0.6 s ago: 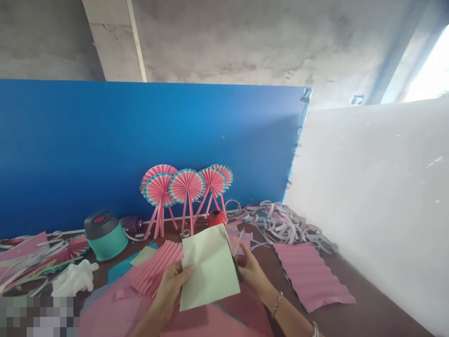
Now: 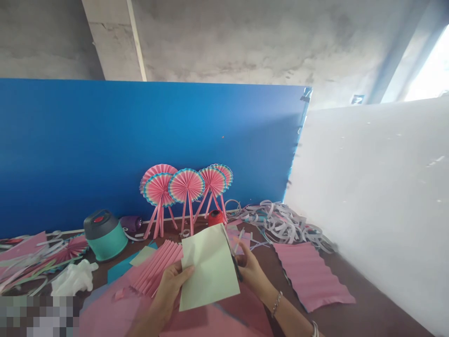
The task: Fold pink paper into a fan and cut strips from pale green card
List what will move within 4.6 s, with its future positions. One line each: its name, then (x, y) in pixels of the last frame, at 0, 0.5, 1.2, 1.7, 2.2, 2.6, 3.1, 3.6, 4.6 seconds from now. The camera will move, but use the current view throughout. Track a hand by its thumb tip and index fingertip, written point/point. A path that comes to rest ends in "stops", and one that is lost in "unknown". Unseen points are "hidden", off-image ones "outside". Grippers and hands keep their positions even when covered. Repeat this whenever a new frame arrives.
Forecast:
pale green card: (208, 267) (208, 268) (185, 247) (186, 248) (186, 248) (186, 248) (186, 248) (186, 249) (194, 254)
black-handled scissors: (234, 259) (234, 259) (226, 267) stops
left hand: (197, 267)/(201, 263) (197, 267)/(200, 263) (178, 252)/(180, 245) (180, 254)/(181, 247) (180, 253)/(180, 248) (180, 254)/(180, 249) (179, 253)/(179, 248) (179, 254)/(179, 248) (187, 257)/(187, 250)
right hand: (227, 265)/(232, 239) (229, 262)/(233, 238) (219, 279)/(218, 272) (220, 279)/(219, 270) (219, 280)/(219, 271) (220, 278)/(219, 271) (219, 278)/(219, 271) (224, 275)/(220, 271) (219, 276)/(219, 271)

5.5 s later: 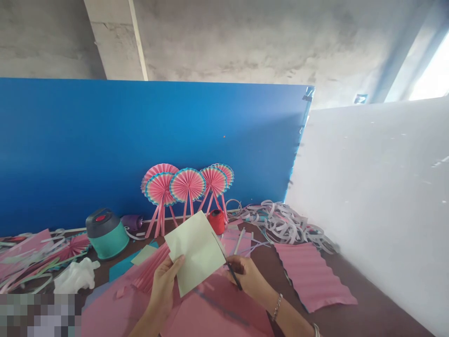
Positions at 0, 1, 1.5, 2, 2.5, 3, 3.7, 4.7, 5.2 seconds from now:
pale green card: (195, 253) (201, 260) (199, 260) (201, 260) (201, 261) (202, 260) (204, 265) (206, 267) (207, 269)
left hand: (187, 256)/(188, 249) (191, 260)/(193, 251) (194, 262)/(193, 256) (195, 264)/(196, 259) (196, 264)/(197, 258) (196, 264)/(196, 259) (197, 268)/(198, 264) (201, 271)/(203, 266) (200, 273)/(203, 268)
right hand: (221, 276)/(220, 271) (232, 278)/(222, 269) (230, 281)/(222, 272) (226, 276)/(221, 271) (227, 276)/(221, 270) (228, 274)/(221, 270) (224, 272)/(220, 266) (226, 269)/(221, 264) (228, 269)/(223, 263)

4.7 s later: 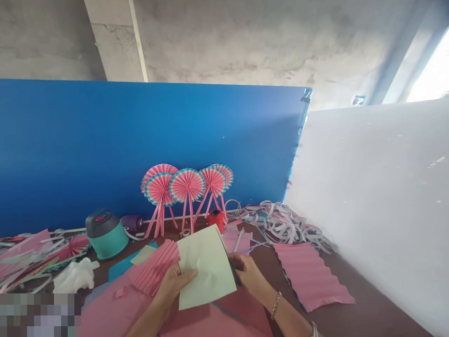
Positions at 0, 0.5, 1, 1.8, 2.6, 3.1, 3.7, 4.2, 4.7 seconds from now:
pale green card: (206, 267) (206, 269) (208, 271) (202, 264) (185, 251) stops
left hand: (200, 271)/(202, 266) (199, 272)/(202, 268) (200, 276)/(203, 270) (196, 266)/(198, 261) (183, 254)/(182, 249) stops
right hand: (225, 269)/(220, 264) (227, 269)/(222, 263) (228, 269)/(221, 262) (224, 262)/(223, 259) (220, 278)/(220, 272) stops

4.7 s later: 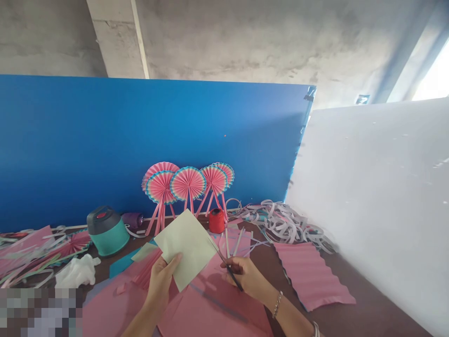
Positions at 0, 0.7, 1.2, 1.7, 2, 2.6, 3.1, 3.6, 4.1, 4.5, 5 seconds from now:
pale green card: (186, 249) (186, 250) (193, 254) (193, 254) (194, 254) (196, 257) (198, 260) (198, 260) (199, 260) (203, 265) (204, 266)
left hand: (183, 253)/(183, 247) (184, 253)/(184, 248) (190, 257)/(190, 253) (190, 257)/(191, 254) (190, 258)/(190, 256) (192, 260)/(194, 256) (195, 262)/(197, 258) (196, 262)/(197, 258) (195, 263)/(197, 258) (199, 267)/(201, 264) (201, 269)/(203, 267)

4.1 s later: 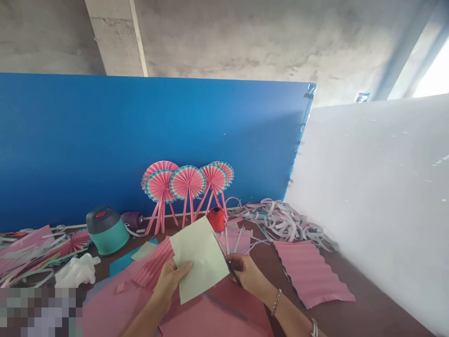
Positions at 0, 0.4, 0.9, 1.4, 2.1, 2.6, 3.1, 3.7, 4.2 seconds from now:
pale green card: (199, 258) (203, 264) (204, 265) (204, 266) (209, 271) (209, 271) (200, 259) (181, 245) (183, 247)
black-handled scissors: (229, 262) (230, 262) (230, 261) (230, 261) (232, 261) (232, 261) (233, 254) (227, 264) (226, 265)
left hand: (195, 261)/(197, 257) (199, 266)/(201, 263) (201, 268)/(203, 265) (201, 268)/(204, 264) (204, 273)/(208, 271) (204, 273)/(208, 270) (196, 261)/(198, 256) (180, 250)/(181, 242) (182, 252)/(183, 245)
right hand: (227, 272)/(219, 269) (223, 270)/(218, 264) (223, 268)/(218, 263) (224, 270)/(219, 265) (224, 267)/(218, 259) (224, 266)/(219, 259) (225, 256)/(224, 256) (219, 277)/(220, 269) (221, 278)/(221, 268)

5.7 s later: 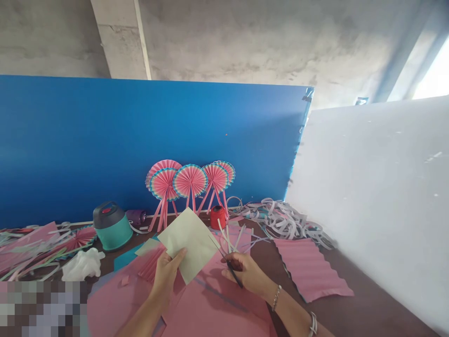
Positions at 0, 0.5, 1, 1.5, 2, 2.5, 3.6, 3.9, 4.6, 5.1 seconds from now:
pale green card: (188, 244) (188, 244) (189, 245) (187, 245) (192, 247) (194, 249) (199, 254) (200, 255) (201, 256) (204, 259)
left hand: (188, 248)/(188, 243) (188, 248)/(188, 243) (187, 247)/(187, 242) (187, 247)/(188, 244) (190, 250)/(192, 246) (194, 251)/(195, 248) (198, 256)/(201, 255) (199, 257)/(202, 255) (199, 258)/(202, 255) (202, 260)/(204, 259)
right hand: (221, 274)/(221, 265) (222, 274)/(220, 267) (224, 273)/(221, 267) (225, 272)/(221, 268) (221, 272)/(220, 265) (223, 271)/(220, 264) (228, 269)/(227, 242) unknown

